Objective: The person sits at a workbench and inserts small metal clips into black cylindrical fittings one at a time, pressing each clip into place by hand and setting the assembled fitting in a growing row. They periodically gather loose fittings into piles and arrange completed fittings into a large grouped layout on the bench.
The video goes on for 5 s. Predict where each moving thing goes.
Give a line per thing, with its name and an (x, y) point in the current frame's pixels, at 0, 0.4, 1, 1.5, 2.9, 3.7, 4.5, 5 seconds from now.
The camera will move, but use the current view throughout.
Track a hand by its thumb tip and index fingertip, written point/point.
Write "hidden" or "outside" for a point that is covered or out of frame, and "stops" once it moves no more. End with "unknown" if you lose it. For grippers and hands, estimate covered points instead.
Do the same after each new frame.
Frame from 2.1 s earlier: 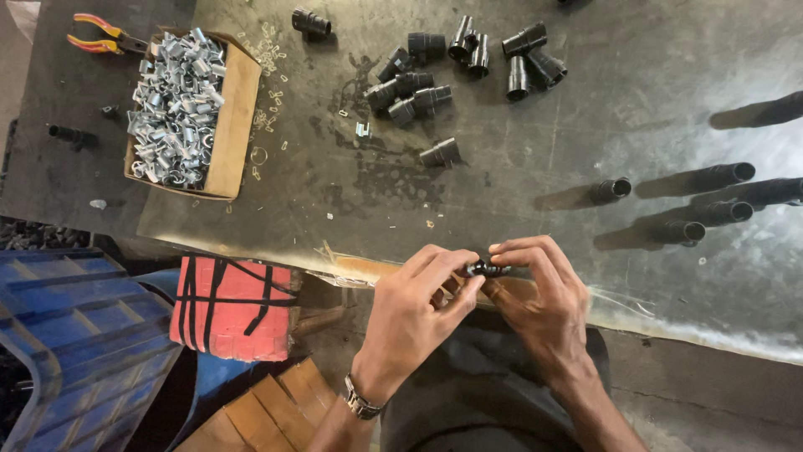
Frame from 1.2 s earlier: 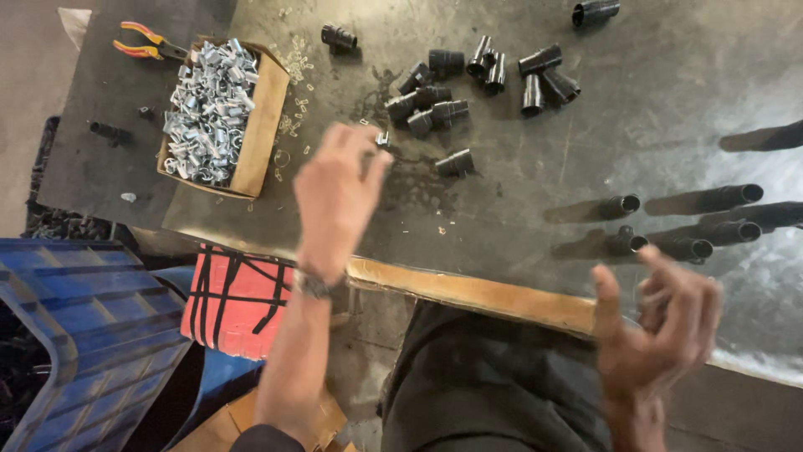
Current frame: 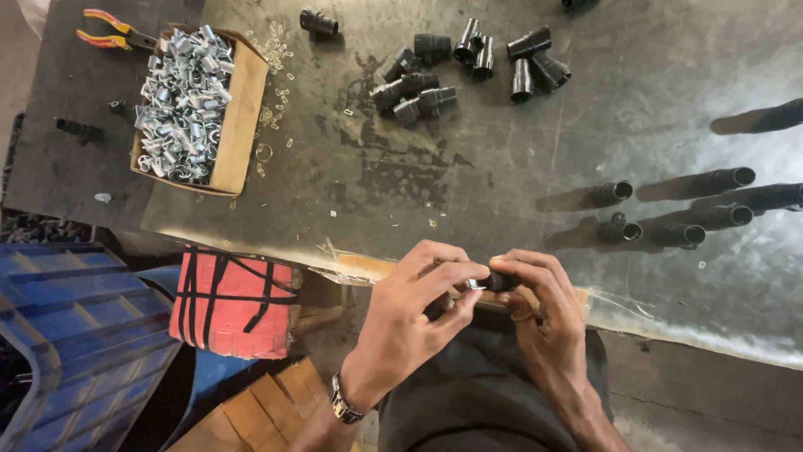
black cylindrical fitting: (499, 280) (493, 279) (578, 217) (611, 215) (593, 230) (591, 223) hidden hidden
left hand: (474, 292)/(482, 272) (489, 304)/(488, 245) (567, 250)/(573, 176) (597, 238)/(601, 176) (586, 244)/(607, 213) (618, 263)/(615, 122) outside outside
right hand: (507, 292)/(503, 263) (502, 290)/(500, 263) (623, 278)/(789, 251) (650, 274)/outside (632, 284)/(789, 254) (625, 274)/outside outside outside

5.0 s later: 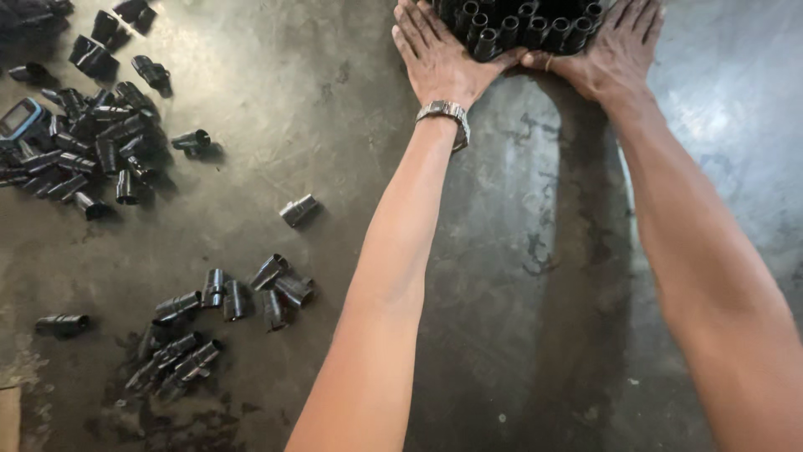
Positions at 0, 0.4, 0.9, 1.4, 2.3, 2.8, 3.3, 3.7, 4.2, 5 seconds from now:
bunch of black fittings: (194, 342) (194, 342) (194, 342) (194, 342) (194, 342) (194, 342) (194, 342) (194, 342) (194, 342) (268, 352)
left hand: (532, 44)/outside (534, 41)/outside (522, 46)/outside (530, 52)/outside (529, 80)/(417, 9) outside outside outside outside outside
right hand: (513, 59)/outside (512, 39)/outside (514, 41)/outside (517, 38)/outside (522, 103)/(641, 23) (479, 211)/(535, 128) (344, 321)/(349, 236) (188, 419)/(173, 325) outside/(89, 402) outside/(164, 437)

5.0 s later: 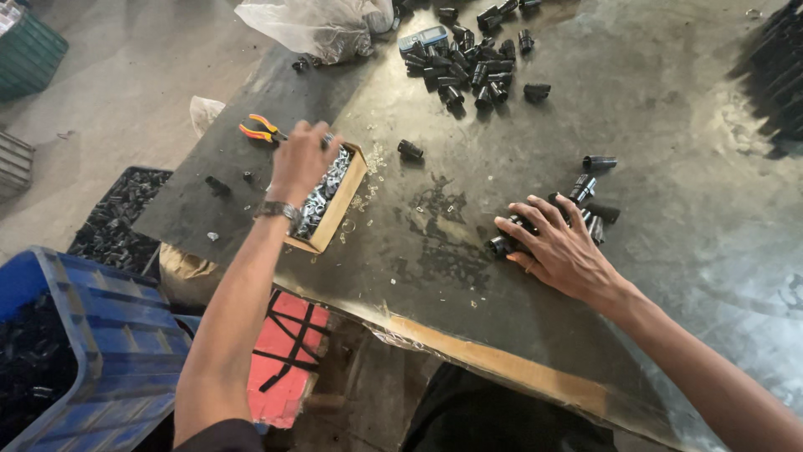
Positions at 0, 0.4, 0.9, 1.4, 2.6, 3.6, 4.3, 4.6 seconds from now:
bunch of black fittings: (552, 226) (559, 230) (575, 222) (568, 225) stops
handful of metal clips: (324, 141) (380, 165) (461, 238) (453, 229) stops
black cylindrical fitting: hidden hidden (524, 268) (566, 287) (577, 332) (573, 329) (778, 322) (773, 305)
small metal clip: hidden hidden hidden (477, 270) (531, 338) (549, 339) hidden hidden
small metal clip: hidden hidden hidden hidden (427, 265) (427, 265) (427, 265) (437, 284)
left hand: (344, 139)/(330, 132) (400, 166)/(386, 164) (463, 236)/(463, 221) (482, 275)/(478, 263) (524, 340)/(531, 329) (559, 351)/(556, 329) (431, 273)/(422, 255) (444, 287)/(438, 275)
right hand: (509, 256)/(499, 220) (518, 261)/(506, 225) (516, 286)/(510, 260) (547, 308)/(558, 276) (559, 357)/(573, 330) (560, 362)/(569, 331) (729, 344)/(763, 347) (650, 316)/(685, 311)

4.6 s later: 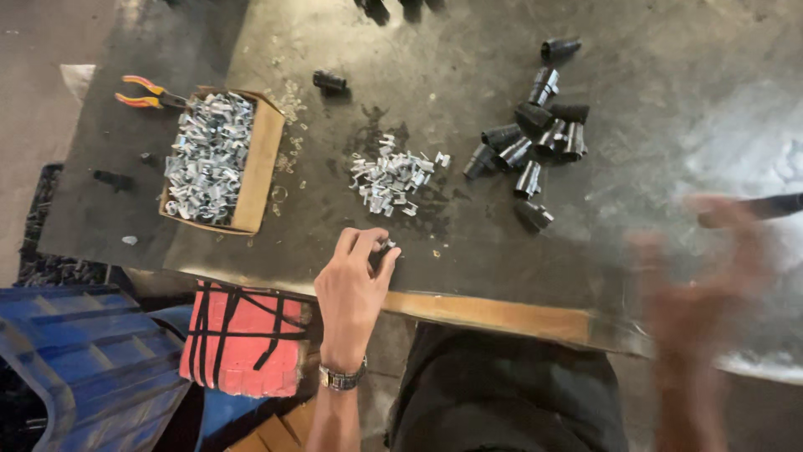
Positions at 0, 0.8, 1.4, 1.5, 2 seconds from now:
black cylindrical fitting: (533, 215) (523, 299) (516, 301) (517, 300) (631, 292)
small metal clip: (389, 245) (488, 295) (500, 302) (503, 301) hidden
left hand: (395, 250)/(385, 237) (490, 306)/(484, 282) (505, 314)/(506, 291) (507, 312)/(508, 288) (495, 293)/(484, 255)
right hand: (631, 233)/(670, 220) (520, 313)/(528, 286) (517, 308)/(529, 285) (518, 308)/(530, 283) (594, 281)/(617, 262)

